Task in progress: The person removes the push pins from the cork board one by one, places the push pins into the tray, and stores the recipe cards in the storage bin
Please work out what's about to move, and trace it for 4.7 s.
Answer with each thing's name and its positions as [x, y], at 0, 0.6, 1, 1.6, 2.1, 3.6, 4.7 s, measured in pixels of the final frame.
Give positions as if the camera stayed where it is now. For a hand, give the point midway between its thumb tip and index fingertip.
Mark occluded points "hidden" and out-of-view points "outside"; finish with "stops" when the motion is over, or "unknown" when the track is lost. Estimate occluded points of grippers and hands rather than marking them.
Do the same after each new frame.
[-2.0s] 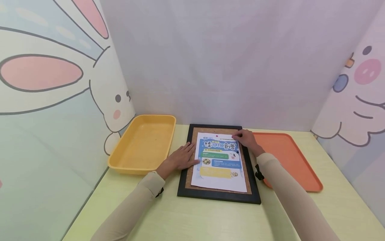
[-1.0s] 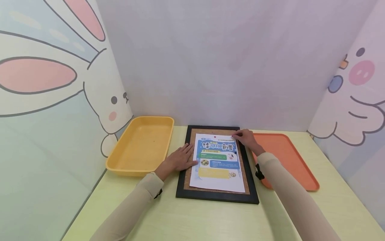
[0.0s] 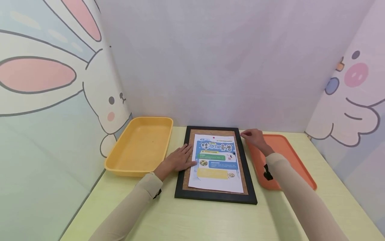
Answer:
red push pin: [241, 135] [246, 136] [247, 138] stops
right hand: [243, 136] [248, 137] [250, 139] [251, 140] [252, 140] [254, 141] [246, 136]

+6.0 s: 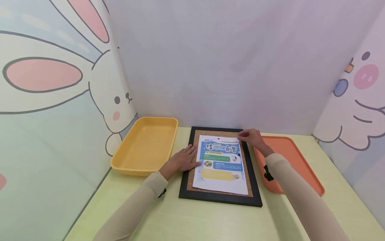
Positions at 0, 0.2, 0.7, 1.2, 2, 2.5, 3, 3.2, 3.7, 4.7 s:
right hand: [240, 137] [239, 137] [236, 137] [232, 136] [225, 139] [221, 139] stops

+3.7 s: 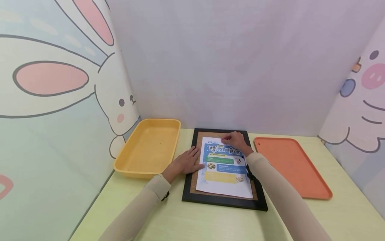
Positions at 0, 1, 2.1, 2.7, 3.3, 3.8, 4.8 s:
red push pin: [222, 140] [222, 140] [224, 140] [225, 139] [227, 139] [231, 136] [241, 136]
right hand: [223, 141] [223, 142] [225, 142] [225, 141] [228, 140] [232, 139] [242, 138]

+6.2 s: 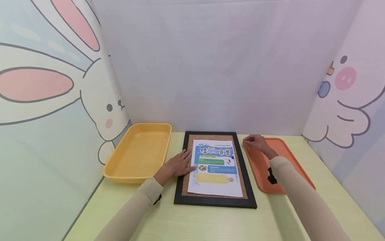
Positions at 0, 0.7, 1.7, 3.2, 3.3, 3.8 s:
red push pin: [244, 141] [249, 144] stops
right hand: [247, 142] [251, 146] [252, 146] stops

